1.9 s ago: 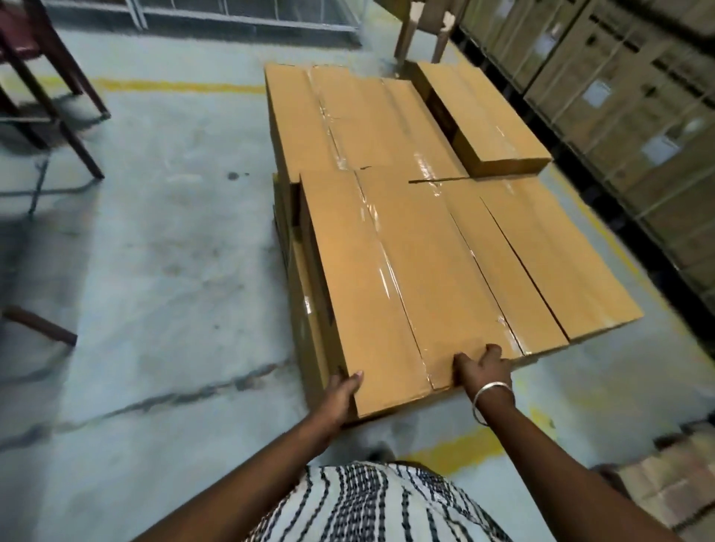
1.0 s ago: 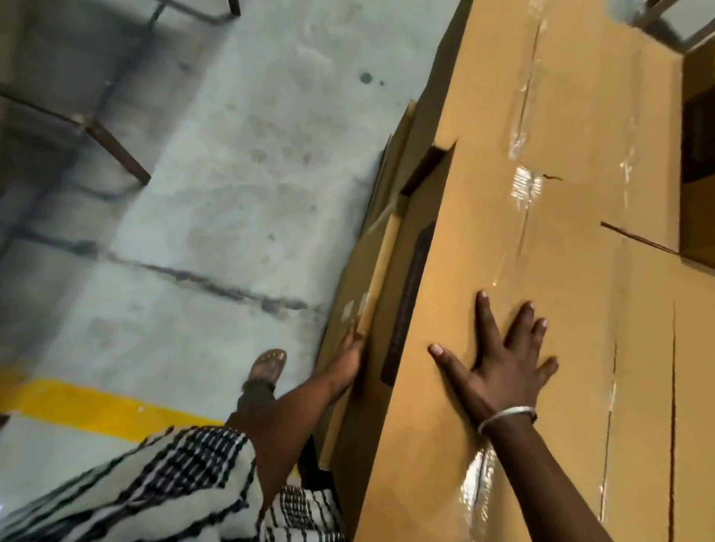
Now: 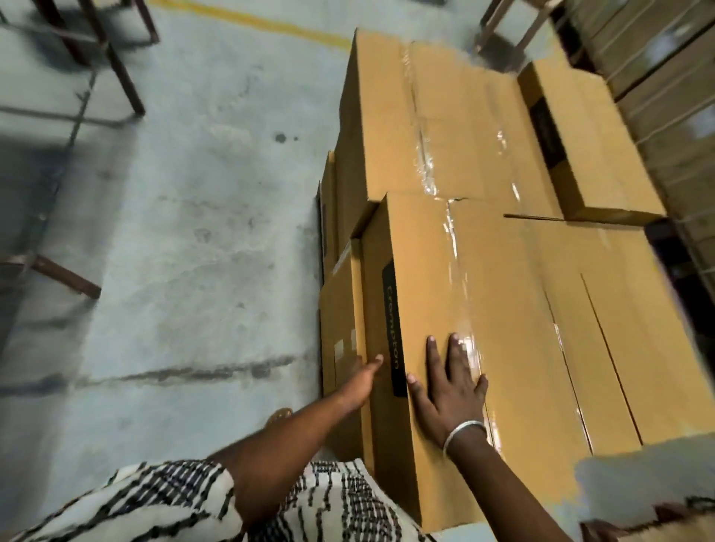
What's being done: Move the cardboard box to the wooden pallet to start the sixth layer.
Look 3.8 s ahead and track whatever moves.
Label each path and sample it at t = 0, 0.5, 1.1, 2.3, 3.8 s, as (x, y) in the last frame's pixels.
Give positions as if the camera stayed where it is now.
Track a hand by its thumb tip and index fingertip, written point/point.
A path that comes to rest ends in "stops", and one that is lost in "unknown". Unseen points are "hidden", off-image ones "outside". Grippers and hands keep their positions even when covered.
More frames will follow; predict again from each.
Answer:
left hand: (391, 350)/(372, 358) (373, 374)/(361, 343) (304, 249)/(312, 216) (352, 110)/(386, 97) (355, 121)/(385, 136)
right hand: (414, 376)/(436, 337) (404, 407)/(425, 366) (338, 288)/(361, 275) (362, 189)/(411, 168) (328, 189)/(333, 193)

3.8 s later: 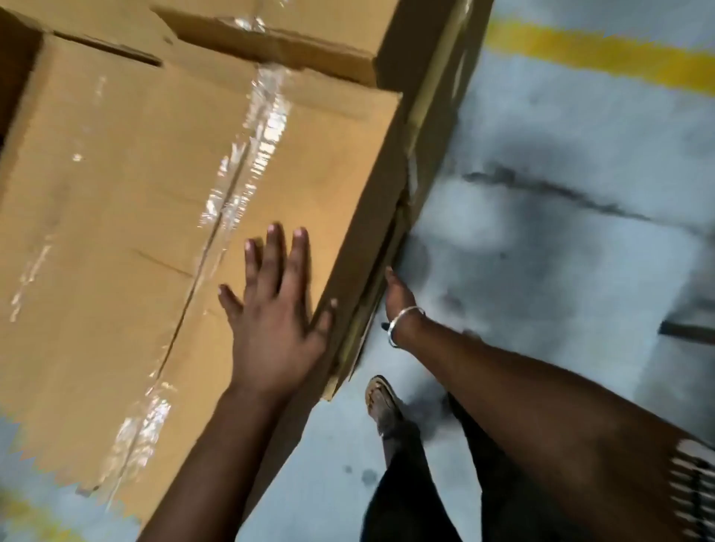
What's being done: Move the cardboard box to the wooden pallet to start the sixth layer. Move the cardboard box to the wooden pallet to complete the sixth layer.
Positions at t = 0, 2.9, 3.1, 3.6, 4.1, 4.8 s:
left hand: (337, 299)/(296, 227) (240, 404)/(265, 379) (233, 406)/(254, 381) (234, 408)/(255, 380) (192, 399)/(220, 373) (188, 395)/(207, 375)
right hand: (397, 271)/(385, 274) (153, 417)/(184, 355) (118, 448)/(96, 390) (84, 538)/(42, 455) (78, 519)/(23, 451) (62, 507)/(48, 423)

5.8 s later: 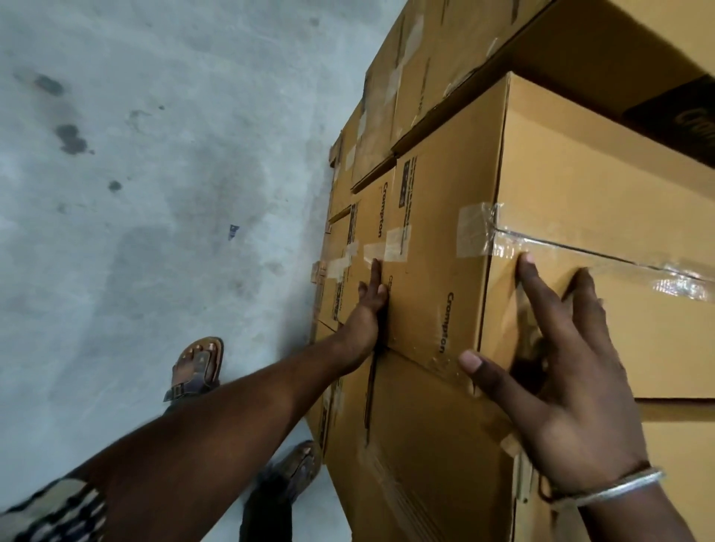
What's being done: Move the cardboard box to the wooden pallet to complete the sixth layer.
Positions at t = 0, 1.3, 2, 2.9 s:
left hand: (390, 276)/(380, 260) (430, 2)/(441, 41) (436, 8)/(431, 57) outside
right hand: (476, 367)/(529, 251) outside outside (572, 239)/(589, 263)

